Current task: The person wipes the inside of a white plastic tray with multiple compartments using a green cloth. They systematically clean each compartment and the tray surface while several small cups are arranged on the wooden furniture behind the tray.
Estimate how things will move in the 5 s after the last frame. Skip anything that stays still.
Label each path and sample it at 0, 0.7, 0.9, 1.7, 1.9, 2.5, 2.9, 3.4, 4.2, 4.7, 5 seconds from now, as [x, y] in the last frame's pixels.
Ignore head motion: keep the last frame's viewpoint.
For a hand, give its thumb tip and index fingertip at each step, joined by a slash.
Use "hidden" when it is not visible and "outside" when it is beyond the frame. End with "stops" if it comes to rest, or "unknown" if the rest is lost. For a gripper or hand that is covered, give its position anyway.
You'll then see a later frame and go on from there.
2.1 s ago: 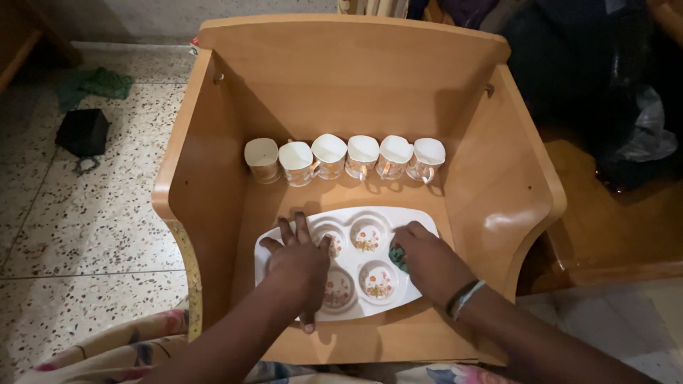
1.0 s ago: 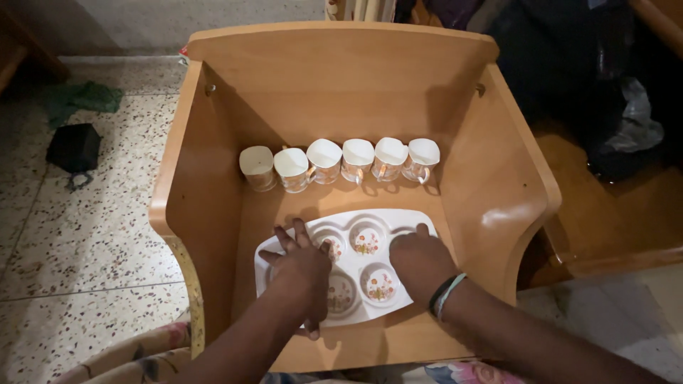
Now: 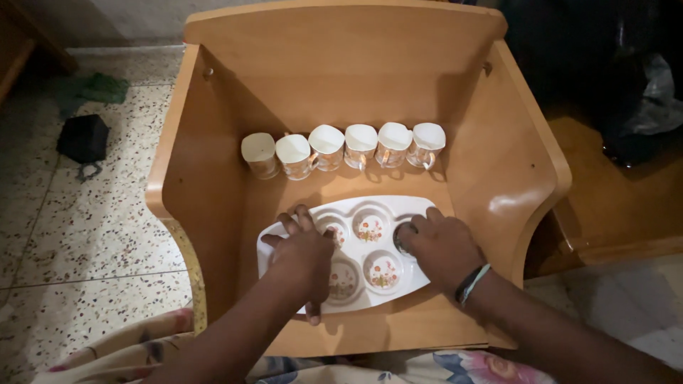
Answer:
green cloth: [401, 239] [374, 221] [364, 223] [364, 228] [363, 232] [385, 221] [375, 224] [373, 239] [367, 231] stops
left hand: [310, 322]/[324, 233] [310, 321]/[325, 231] [307, 321]/[322, 231] [305, 322]/[322, 235] [306, 323]/[323, 234] [305, 318]/[319, 238] [323, 282]/[320, 235] [322, 286]/[325, 230] [322, 287]/[322, 233] [317, 302]/[325, 231] [317, 311]/[331, 226]
right hand: [416, 248]/[407, 241] [381, 223]/[383, 208] [376, 232]/[370, 218] [376, 251]/[362, 229] [376, 256]/[363, 227] [381, 267]/[368, 252] [391, 280]/[363, 228] [380, 254]/[368, 226] [378, 250]/[359, 224] [369, 228]/[381, 229] [376, 231]/[375, 225]

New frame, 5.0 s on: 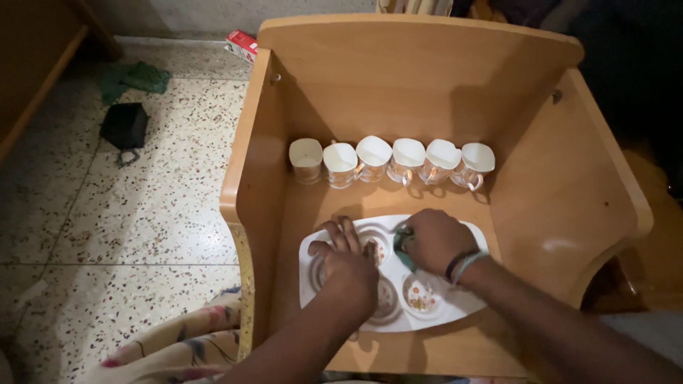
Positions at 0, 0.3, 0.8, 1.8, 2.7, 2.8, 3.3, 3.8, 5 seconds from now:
green cloth: [402, 245] [413, 252] [385, 280] [412, 266] [446, 260] [444, 262] [437, 266] hidden [438, 271]
left hand: [349, 325]/[367, 238] [344, 337]/[369, 238] [347, 333]/[370, 236] [346, 334]/[364, 236] [357, 286]/[356, 255] [357, 286]/[358, 258] [357, 289]/[352, 252] [355, 293]/[350, 255] [373, 303]/[349, 242]
right hand: [413, 248]/[411, 240] [422, 254]/[415, 247] [388, 286]/[377, 262] [423, 270]/[409, 256] [456, 270]/[450, 253] [451, 271]/[451, 264] [441, 275]/[439, 258] [462, 279]/[453, 271] [447, 286]/[438, 276]

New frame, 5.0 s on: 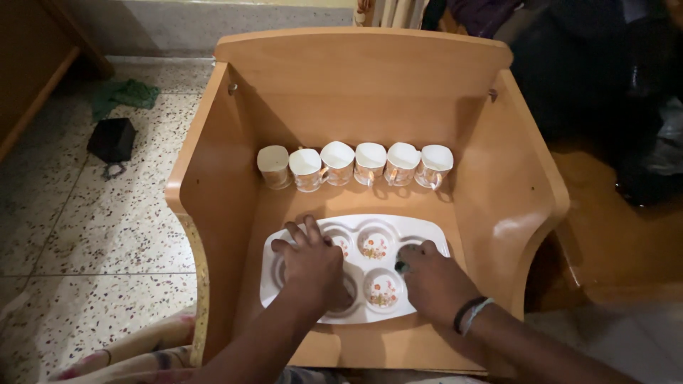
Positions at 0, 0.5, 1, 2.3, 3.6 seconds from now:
left hand: [339, 299]/[318, 241] [336, 291]/[324, 253] [341, 294]/[326, 256] [345, 326]/[343, 250] [343, 327]/[346, 246]
right hand: [411, 280]/[403, 271] [413, 260]/[405, 260] [409, 262]/[403, 267] [406, 266]/[402, 255] [414, 261]/[409, 252]

